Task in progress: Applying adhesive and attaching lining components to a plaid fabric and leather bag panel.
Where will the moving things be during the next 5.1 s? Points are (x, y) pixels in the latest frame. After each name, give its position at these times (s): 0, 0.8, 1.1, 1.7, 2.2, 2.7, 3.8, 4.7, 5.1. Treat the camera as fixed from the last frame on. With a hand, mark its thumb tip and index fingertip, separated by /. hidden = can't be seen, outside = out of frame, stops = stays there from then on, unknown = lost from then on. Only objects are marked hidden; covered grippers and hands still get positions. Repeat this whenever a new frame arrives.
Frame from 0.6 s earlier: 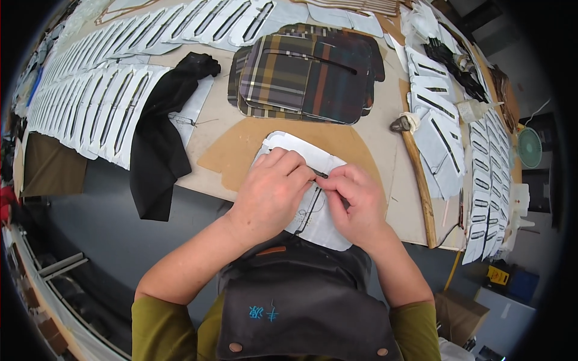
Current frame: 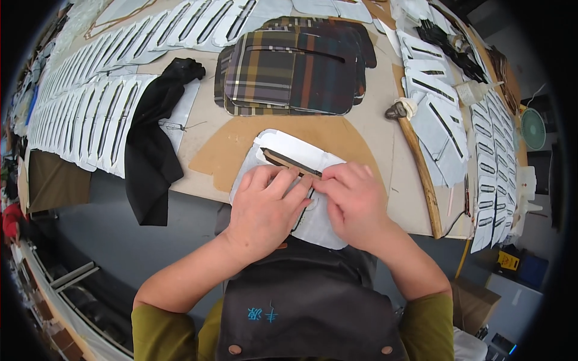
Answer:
white-backed bag panel with zipper slot: (294, 190) (302, 191) (303, 190) (297, 190) (300, 186) (300, 188) (326, 146) (311, 157) (302, 172)
left hand: (303, 203)/(309, 178) (290, 200)/(308, 183) (290, 201)/(304, 182) (286, 202)/(285, 188) (273, 193)/(270, 172) (295, 203)/(299, 180) (281, 177)/(285, 152) (284, 193)/(290, 187) (258, 200)/(255, 195)
right hand: (330, 196)/(317, 183) (355, 204)/(345, 191) (361, 213)/(348, 201) (314, 182)/(302, 164) (300, 165)/(277, 156) (328, 189)/(314, 175) (379, 157)/(368, 156) (307, 196)/(317, 175) (302, 179)/(297, 174)

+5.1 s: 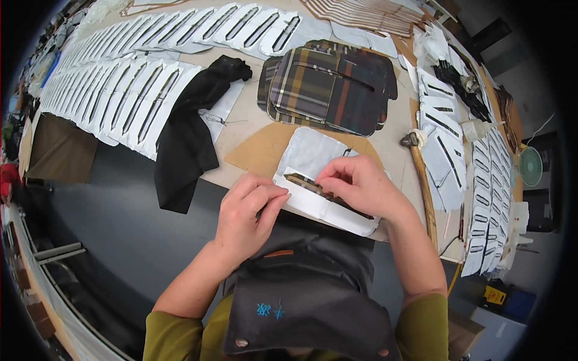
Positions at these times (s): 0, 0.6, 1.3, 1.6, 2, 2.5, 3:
left hand: (283, 200)/(283, 194) (296, 203)/(294, 199) (309, 170)/(325, 170) (309, 164)/(293, 174) (316, 175)/(328, 180) (320, 172)/(317, 168) (318, 169)/(326, 175)
right hand: (324, 187)/(320, 183) (316, 184)/(330, 184) (326, 169)/(330, 178) (313, 169)/(328, 180) (337, 173)/(332, 187) (324, 166)/(333, 178) (342, 170)/(340, 190)

